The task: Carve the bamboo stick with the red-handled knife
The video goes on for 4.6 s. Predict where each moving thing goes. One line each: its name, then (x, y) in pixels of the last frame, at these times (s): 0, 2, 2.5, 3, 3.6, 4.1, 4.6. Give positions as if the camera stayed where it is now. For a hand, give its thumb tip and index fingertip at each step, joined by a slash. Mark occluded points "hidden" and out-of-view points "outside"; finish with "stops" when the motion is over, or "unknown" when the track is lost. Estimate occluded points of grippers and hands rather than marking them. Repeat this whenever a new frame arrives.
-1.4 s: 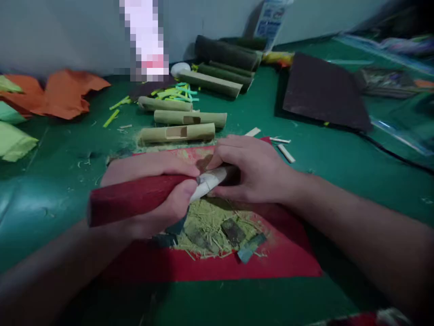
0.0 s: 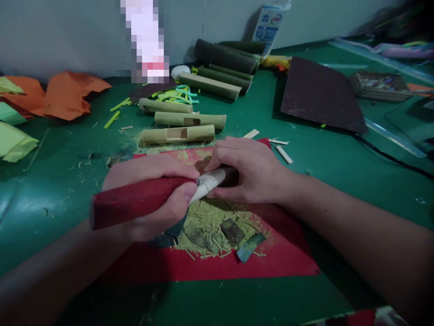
red-handled carving knife: (144, 197) hidden (150, 211) (145, 209) (150, 214) (154, 227) (159, 240)
right hand: (206, 191)/(213, 175) (208, 191)/(215, 176) (208, 192)/(214, 176) (208, 191)/(215, 175) (213, 174)/(208, 171) (211, 193)/(206, 174) (210, 191)/(213, 175)

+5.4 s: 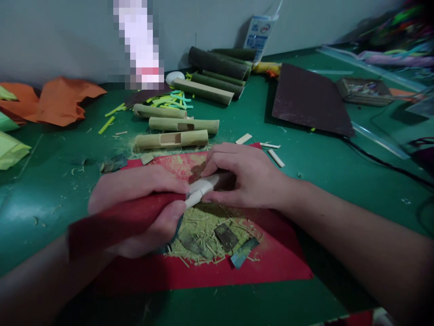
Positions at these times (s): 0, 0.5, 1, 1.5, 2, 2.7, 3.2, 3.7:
red-handled carving knife: (130, 218) (175, 272) (155, 239) (134, 201) (135, 213) (122, 229) (129, 179) (120, 227)
long pale bamboo stick: (191, 197) (182, 197) (176, 208) (189, 201) (193, 197) (189, 197) (175, 210) (193, 197)
left hand: (179, 198)/(189, 195) (193, 237)/(202, 229) unknown

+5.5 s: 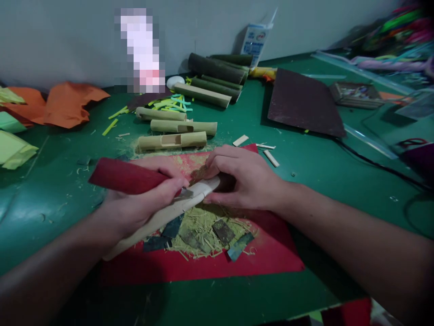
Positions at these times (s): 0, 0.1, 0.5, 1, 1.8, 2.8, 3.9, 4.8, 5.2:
red-handled carving knife: hidden (143, 172) (137, 192) (129, 238) (130, 205) (129, 196) (127, 198) (127, 203) (122, 216)
long pale bamboo stick: (176, 207) (176, 206) (184, 202) (190, 196) (188, 193) stops

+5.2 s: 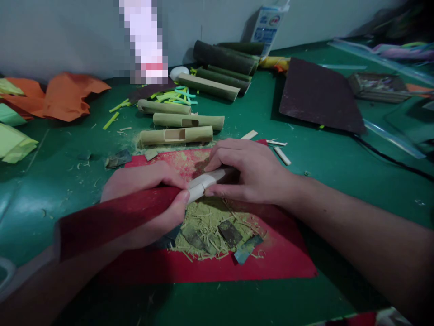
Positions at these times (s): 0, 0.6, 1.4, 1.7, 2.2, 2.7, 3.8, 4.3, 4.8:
red-handled carving knife: (123, 216) (126, 196) (109, 195) (115, 197) (104, 205) (102, 201) hidden hidden (120, 238)
long pale bamboo stick: (191, 191) (191, 193) (184, 198) (185, 197) (182, 197) (178, 201) stops
left hand: (184, 189)/(188, 193) (186, 184)/(189, 186) (176, 181)/(179, 185) (177, 182)/(180, 189) (168, 186)/(166, 198) (153, 184)/(174, 175) unknown

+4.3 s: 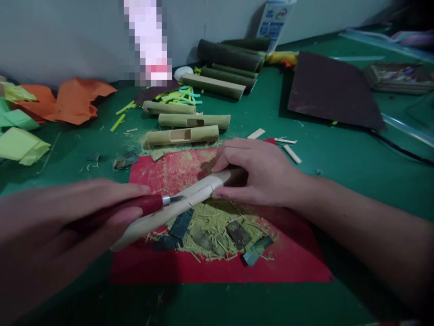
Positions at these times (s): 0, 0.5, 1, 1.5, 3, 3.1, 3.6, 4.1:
red-handled carving knife: hidden (129, 238) (132, 225) (127, 188) (138, 184) (139, 186) (143, 173) (140, 180)
long pale bamboo stick: (183, 201) (185, 201) (186, 197) (184, 196) (193, 191) stops

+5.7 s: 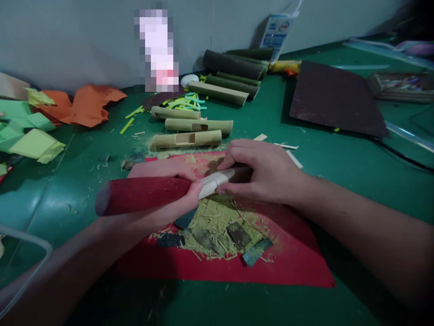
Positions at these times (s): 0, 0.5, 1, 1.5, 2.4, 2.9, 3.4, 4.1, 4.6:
red-handled carving knife: (149, 194) (155, 176) (159, 185) (146, 180) (158, 177) (158, 172) (158, 175) (157, 188) (154, 193)
left hand: (203, 179)/(197, 188) (207, 179)/(201, 178) (211, 181)/(207, 184) (201, 175)/(196, 185) (204, 181)/(197, 189) (204, 176)/(199, 180) (209, 181)/(204, 177) (209, 185)/(210, 180) (198, 183)/(202, 186)

